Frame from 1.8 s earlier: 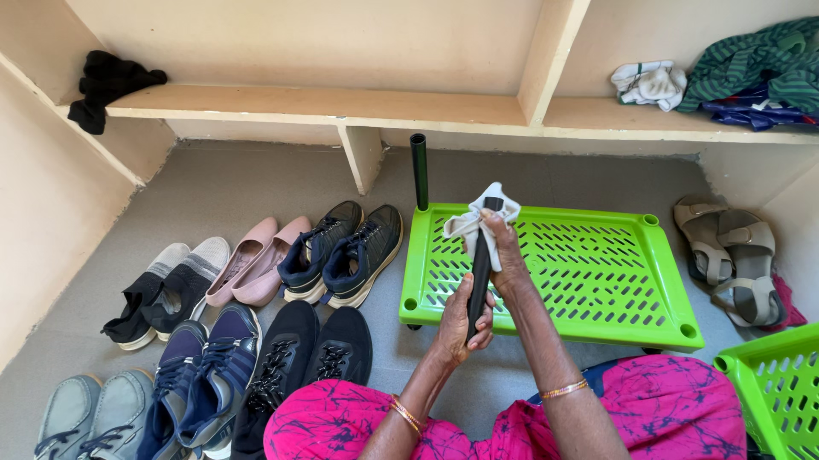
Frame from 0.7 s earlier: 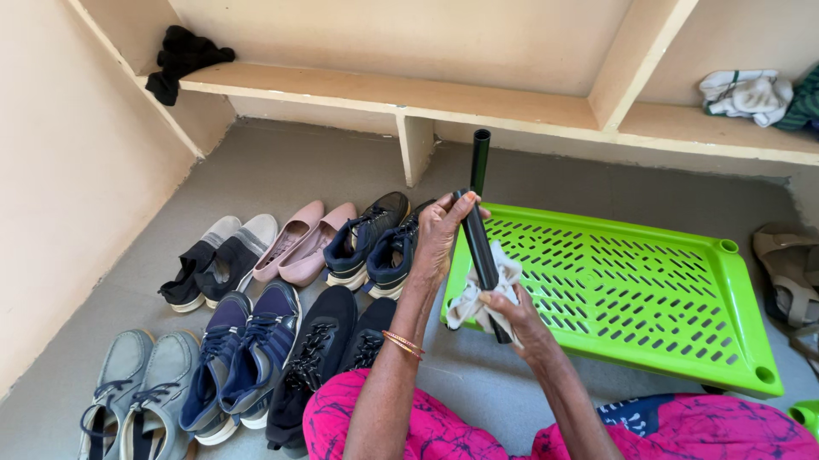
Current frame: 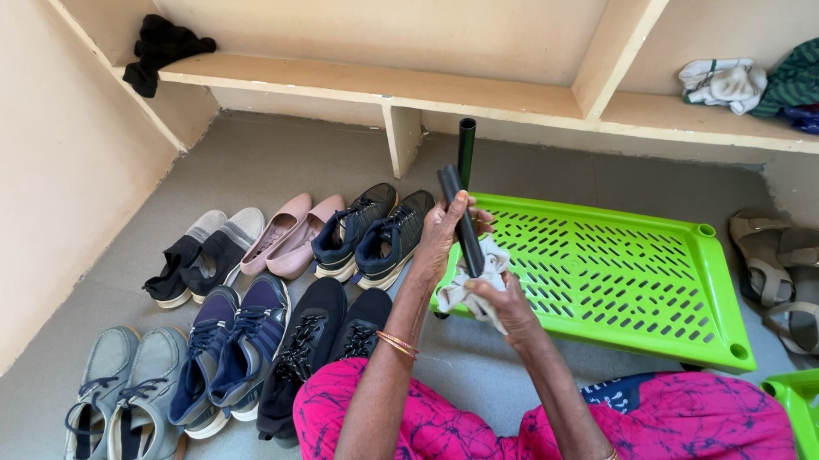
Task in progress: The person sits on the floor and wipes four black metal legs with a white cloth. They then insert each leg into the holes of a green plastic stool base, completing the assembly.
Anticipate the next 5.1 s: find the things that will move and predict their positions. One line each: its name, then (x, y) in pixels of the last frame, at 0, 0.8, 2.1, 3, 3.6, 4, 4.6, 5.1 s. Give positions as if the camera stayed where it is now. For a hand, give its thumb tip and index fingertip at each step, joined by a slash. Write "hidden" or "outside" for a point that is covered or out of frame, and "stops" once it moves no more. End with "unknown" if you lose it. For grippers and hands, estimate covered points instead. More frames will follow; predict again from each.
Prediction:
black tube leg: (465, 233) (449, 226) (488, 255) (444, 216) (450, 216) (461, 210) (498, 238) (520, 249)
white cloth: (476, 281) (481, 274) (504, 225) (517, 261) (504, 261) (524, 248) (502, 223) (541, 206)
left hand: (454, 194)/(468, 203) (449, 189)/(453, 212) (482, 231)/(489, 230) (447, 201)/(439, 198) (433, 198)/(437, 195) (471, 203)/(465, 203) (503, 245)/(493, 220) (526, 266)/(519, 239)
right hand: (472, 284)/(471, 270) (468, 282)/(473, 267) (509, 227)/(519, 210) (512, 273)/(520, 262) (502, 249)/(489, 236) (517, 239)/(519, 226) (500, 229)/(517, 205) (552, 186)/(530, 200)

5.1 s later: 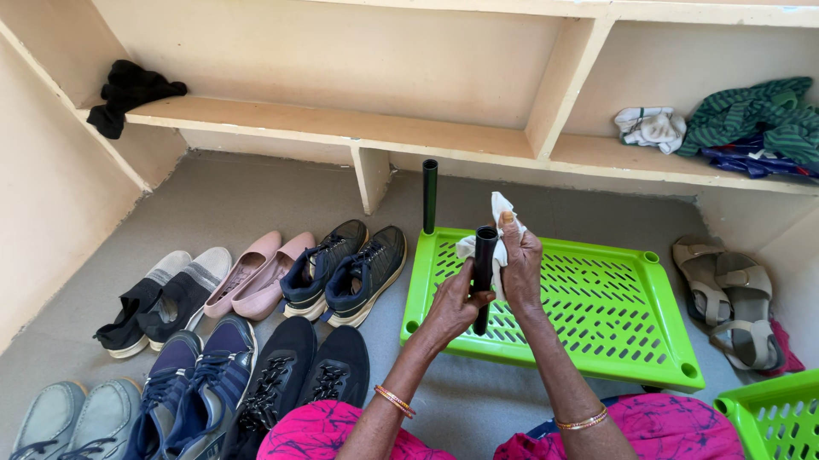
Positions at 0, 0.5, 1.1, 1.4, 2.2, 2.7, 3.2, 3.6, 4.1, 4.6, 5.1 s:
black tube leg: (482, 279) (419, 237) (428, 241) (413, 236) (418, 233) (430, 234) (417, 225) (423, 226) (468, 247) (441, 282) (431, 288)
white cloth: (499, 238) (458, 264) (486, 268) (499, 267) (462, 272) (467, 296) (465, 282) (480, 291) (489, 312) stops
left hand: (489, 295)/(482, 269) (441, 248)/(434, 236) (447, 249)/(433, 232) (424, 233)/(412, 225) (443, 244)/(430, 232) (445, 245)/(439, 235) (439, 237)/(430, 231) (444, 240)/(431, 234) (469, 274)/(460, 246) (421, 336)/(400, 320) (431, 331)/(405, 315)
right hand: (507, 219)/(490, 232) (449, 277)/(461, 251) (484, 251)/(476, 260) (501, 254)/(498, 259) (454, 295)/(468, 272) (453, 302)/(451, 298) (447, 295)/(458, 281) (481, 312)/(493, 270) (460, 267)/(460, 237) (432, 289)/(439, 270) (423, 295)/(431, 277)

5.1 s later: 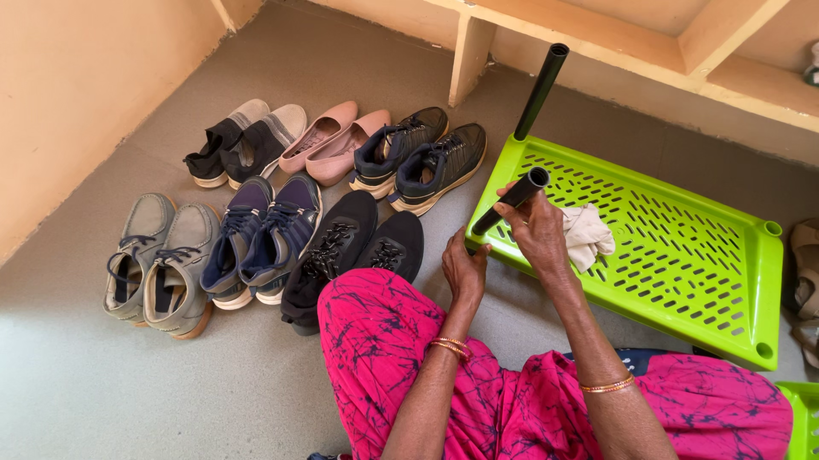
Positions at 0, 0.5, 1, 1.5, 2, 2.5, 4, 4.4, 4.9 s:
black tube leg: (508, 202) (496, 202) (491, 203) (494, 205) (491, 203) (482, 205) (486, 207) (480, 214) (476, 206)
left hand: (488, 247)/(466, 226) (491, 249)/(467, 230) (506, 251)/(464, 220) (494, 249)/(465, 219) (509, 256)/(468, 218) (497, 249)/(467, 217) (500, 250)/(471, 216) (507, 259)/(474, 228) (471, 206)/(469, 213)
right hand: (498, 207)/(511, 191) (480, 210)/(502, 194) (471, 181)/(479, 186) (486, 161)/(491, 184) (473, 179)/(485, 195) (468, 178)/(471, 188) (469, 183)/(478, 203) (468, 182)/(476, 197) (654, 308)/(688, 315)

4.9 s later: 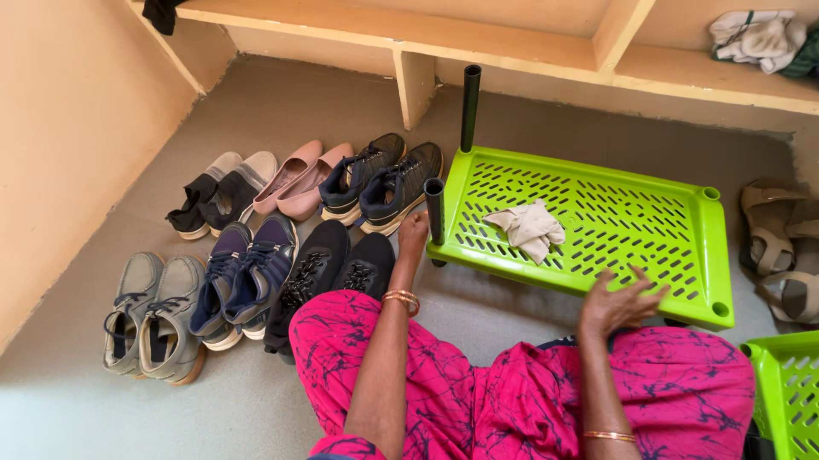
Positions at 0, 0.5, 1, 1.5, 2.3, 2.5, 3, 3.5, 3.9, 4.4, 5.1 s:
black tube leg: (435, 212) (435, 212) (433, 204) (441, 201) (416, 208) stops
black tube leg: hidden hidden hidden hidden hidden hidden hidden hidden hidden (724, 438) (737, 365)
green perforated plastic base: (580, 230) (574, 207) (563, 208) (560, 209) (555, 218) stops
left hand: (428, 208)/(429, 214) (435, 198)/(440, 199) (418, 203)/(432, 210) (427, 207)/(437, 209) (423, 209)/(430, 214) (422, 208)/(427, 214) (379, 208)/(386, 217) (481, 175)/(438, 168) (450, 161)/(416, 165) (552, 184)/(524, 159) (715, 305)/(689, 297)
right hand: (609, 273)/(639, 274) (647, 264)/(679, 260) (404, 203)/(409, 185) (412, 176)/(422, 191) (666, 227)/(685, 222) (672, 236)/(685, 250) (694, 228)/(704, 237) (746, 344)/(748, 342) (727, 413)/(734, 406) (691, 428)/(716, 421) (754, 375)/(740, 348)

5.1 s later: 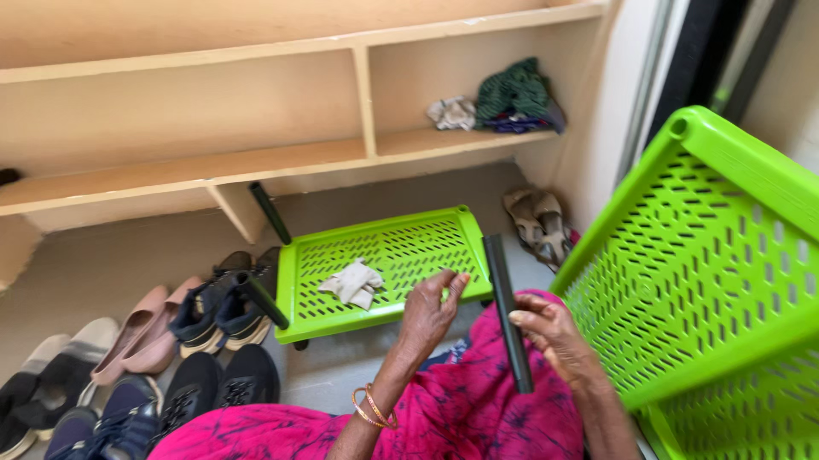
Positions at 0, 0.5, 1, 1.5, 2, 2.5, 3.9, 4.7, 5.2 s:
black tube leg: (508, 313) (357, 272) (331, 263) (350, 253) (360, 255) (371, 262) (336, 213) (330, 219) (337, 223)
white cloth: (353, 282) (353, 282) (359, 253) (367, 299) (396, 303) (374, 221) (388, 242) (391, 265) (390, 255)
left hand: (465, 279)/(458, 280) (348, 257)/(358, 264) (320, 248)/(332, 254) (341, 243)/(351, 240) (361, 241)/(365, 246) (362, 244)/(375, 249) (322, 191)/(341, 204) (303, 201)/(327, 208) (310, 202)/(334, 211)
right hand: (514, 315)/(508, 302) (398, 257)/(400, 253) (358, 248)/(361, 247) (366, 285)/(361, 282) (389, 310)/(405, 285) (385, 206)/(371, 203) (389, 228)/(385, 242) (403, 242)/(405, 232) (401, 246)/(391, 244)

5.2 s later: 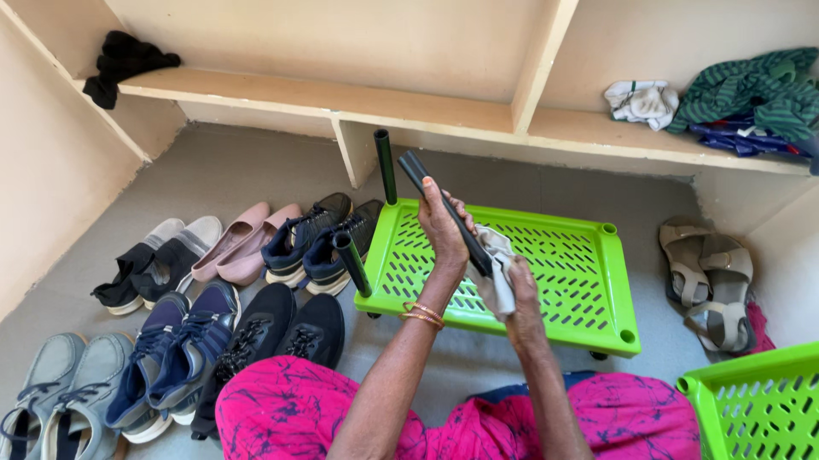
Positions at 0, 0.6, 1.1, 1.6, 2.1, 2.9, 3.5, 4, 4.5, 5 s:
black tube leg: (445, 213) (475, 228) (519, 227) (521, 256) (500, 258) (485, 240) (493, 232) (490, 232) (488, 235) (482, 193)
white cloth: (495, 268) (544, 254) (529, 229) (535, 230) (514, 244) (486, 279) (496, 276) (504, 275) (537, 258) (494, 259)
left hand: (422, 180)/(445, 197) (483, 239)/(476, 203) (511, 254)/(497, 250) (503, 227)/(494, 229) (531, 185)/(530, 194) (483, 157)/(492, 170) (489, 176)/(503, 190) (482, 223)/(493, 208) (469, 224)/(475, 216) (491, 209)/(499, 210)
right hand: (514, 263)/(500, 254) (554, 243)/(549, 237) (546, 223)/(541, 210) (524, 225)/(532, 212) (498, 235)/(500, 221) (481, 276)/(477, 256) (487, 277)/(486, 256) (492, 273)/(494, 257) (535, 254)/(549, 250) (478, 265)/(493, 244)

